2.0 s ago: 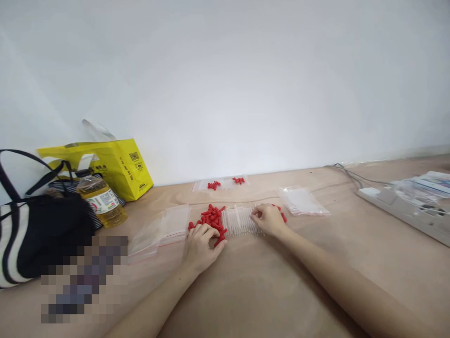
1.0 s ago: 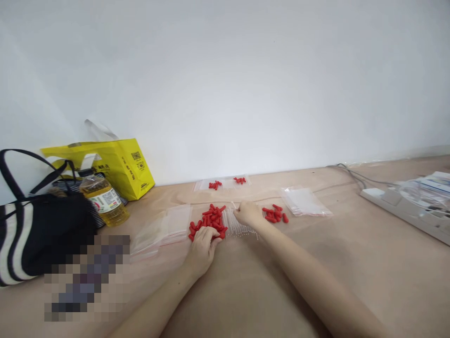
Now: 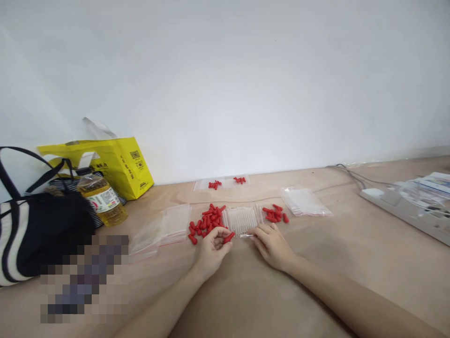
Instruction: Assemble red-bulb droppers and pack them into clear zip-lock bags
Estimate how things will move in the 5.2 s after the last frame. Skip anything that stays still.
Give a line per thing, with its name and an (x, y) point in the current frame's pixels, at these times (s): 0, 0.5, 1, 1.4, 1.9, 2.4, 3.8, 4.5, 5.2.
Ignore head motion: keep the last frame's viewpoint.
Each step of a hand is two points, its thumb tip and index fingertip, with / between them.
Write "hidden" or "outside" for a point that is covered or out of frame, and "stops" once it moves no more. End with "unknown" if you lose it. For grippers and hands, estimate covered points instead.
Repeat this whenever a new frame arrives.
red rubber bulb: (229, 238) (232, 239) (230, 239) (230, 240) (230, 241) (230, 240) (234, 242) (231, 233) (263, 212)
left hand: (232, 244)/(229, 238) (234, 246)/(235, 237) (238, 242)/(238, 235) (237, 242)/(237, 237) (236, 241)/(237, 239) (237, 242)/(237, 239) (236, 241)/(239, 242) (232, 240)/(231, 227) (228, 243)/(231, 243)
right hand: (255, 238)/(248, 237) (253, 238)/(246, 237) (251, 240)/(243, 238) (252, 241)/(241, 239) (250, 243)/(241, 241) (250, 242)/(241, 242) (249, 242)/(241, 242) (253, 235)/(240, 232) (288, 210)/(286, 215)

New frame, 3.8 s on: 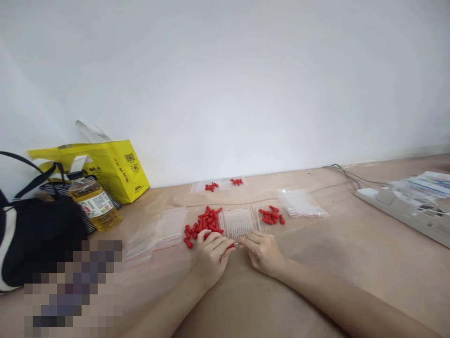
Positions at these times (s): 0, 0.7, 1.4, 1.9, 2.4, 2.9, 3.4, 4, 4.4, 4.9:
red rubber bulb: (229, 246) (226, 237) (260, 214) (277, 202) stops
clear glass dropper tube: (239, 245) (239, 236) hidden hidden hidden (286, 212) stops
red rubber bulb: hidden hidden hidden hidden (262, 213) (256, 218) (256, 218) (255, 222) stops
left hand: (232, 245)/(236, 245) (228, 243)/(228, 230) (225, 246)/(228, 247) (225, 247)/(227, 247) (225, 242)/(225, 242) (242, 238)/(243, 228) (241, 235)/(247, 235) (242, 241)/(239, 212) (241, 248)/(239, 214) (242, 250)/(239, 216)
right hand: (245, 245)/(238, 245) (250, 237)/(237, 234) (285, 212)/(283, 217) (275, 208)/(275, 213) (265, 212)/(264, 214) (258, 222)/(254, 217) (259, 222)/(254, 218) (259, 227)/(249, 217) stops

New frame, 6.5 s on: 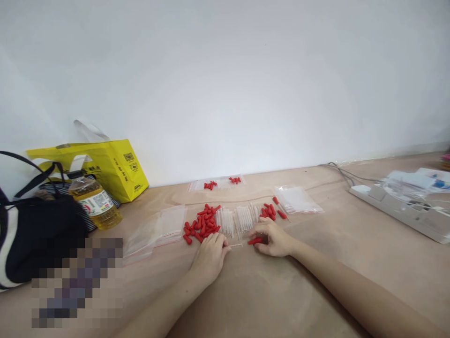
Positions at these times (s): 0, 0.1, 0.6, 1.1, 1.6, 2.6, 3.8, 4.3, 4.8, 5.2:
red rubber bulb: (255, 241) (253, 240) (248, 237) (248, 239) (247, 237) hidden (245, 243) (242, 242) (255, 199) (276, 197)
clear glass dropper tube: (233, 245) (234, 242) (235, 240) (236, 240) (235, 238) (235, 241) (234, 243) (233, 242) (254, 215) (262, 214)
left hand: (226, 246)/(225, 249) (226, 243)/(227, 246) (229, 242)/(232, 241) (228, 241)/(233, 241) (227, 240)/(231, 240) (226, 244)/(234, 240) (227, 244)/(233, 240) (228, 243)/(233, 241) (231, 246)/(235, 239) (231, 247)/(235, 249)
right hand: (259, 246)/(251, 243) (255, 246)/(248, 244) (246, 241)/(244, 241) (246, 241)/(246, 244) (244, 240)/(244, 243) (243, 243)/(238, 242) (239, 247)/(239, 242) (238, 245)/(237, 242) (253, 205)/(254, 196) (276, 202)/(275, 200)

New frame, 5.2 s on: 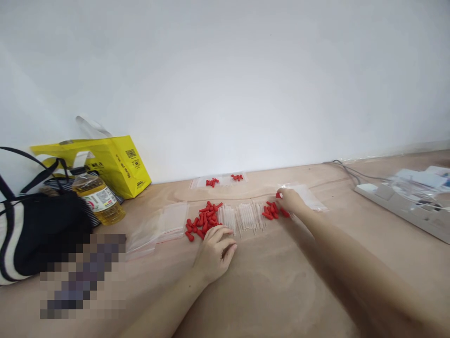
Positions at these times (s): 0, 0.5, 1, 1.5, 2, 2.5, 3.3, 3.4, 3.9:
clear glass dropper tube: (265, 212) (275, 211) (285, 210) stops
red rubber bulb: hidden hidden (280, 212) (279, 208) (252, 215) (249, 224) (248, 230) stops
clear glass dropper tube: hidden hidden hidden (232, 222) (233, 226) (235, 232) stops
left hand: (234, 244)/(237, 247) (233, 245)/(236, 247) (229, 237)/(229, 240) (233, 232)/(230, 237) (223, 233)/(223, 237) (225, 238)/(225, 243) (226, 234)/(230, 234) (227, 234)/(230, 233) (225, 235)/(234, 235)
right hand: (279, 200)/(278, 198) (280, 204)/(281, 204) (284, 213)/(285, 214) (277, 210)/(280, 214) (251, 219)/(246, 216) (247, 227)/(243, 226) (246, 234)/(243, 233) stops

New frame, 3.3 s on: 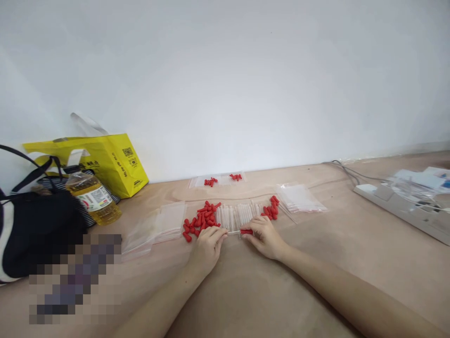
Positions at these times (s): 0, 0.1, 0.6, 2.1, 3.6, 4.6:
red rubber bulb: (246, 231) (246, 231) (247, 233) (246, 238) (249, 229) (279, 201)
clear glass dropper tube: (233, 233) (234, 233) (236, 235) (235, 238) (238, 234) (288, 219)
left hand: (224, 235)/(228, 234) (225, 235)/(228, 234) (223, 236)/(232, 236) (226, 240)/(235, 237) (231, 239)/(237, 236) (234, 244)/(237, 240)
right hand: (245, 235)/(241, 234) (244, 236)/(241, 234) (244, 236)/(242, 236) (242, 241)/(240, 241) (242, 235)/(243, 230) (281, 203)/(277, 207)

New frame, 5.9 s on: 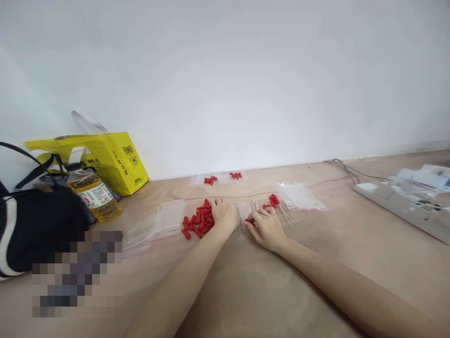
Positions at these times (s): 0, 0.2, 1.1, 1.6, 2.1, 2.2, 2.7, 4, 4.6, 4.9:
red rubber bulb: (250, 221) (249, 221) (251, 216) (246, 224) (245, 229) (245, 230) (247, 231) (247, 233) (247, 228) (248, 230)
clear glass dropper tube: hidden hidden (231, 211) (232, 229) (233, 231) (233, 232) (234, 233) (234, 235) (235, 231) (235, 231)
left hand: (234, 214)/(231, 211) (233, 213)/(229, 210) (226, 217)/(225, 215) (222, 231)/(227, 232) (220, 233)/(228, 234) (220, 234)/(228, 234) (220, 236)/(229, 236) (222, 237)/(229, 239) (225, 235)/(231, 233) (227, 233)/(229, 233)
right hand: (248, 221)/(251, 224) (247, 222)/(250, 224) (249, 219)/(249, 218) (245, 226)/(239, 224) (243, 232)/(240, 232) (244, 232)/(240, 233) (241, 236)/(242, 234) (240, 237)/(241, 237) (240, 235)/(241, 228) (243, 234)/(244, 230)

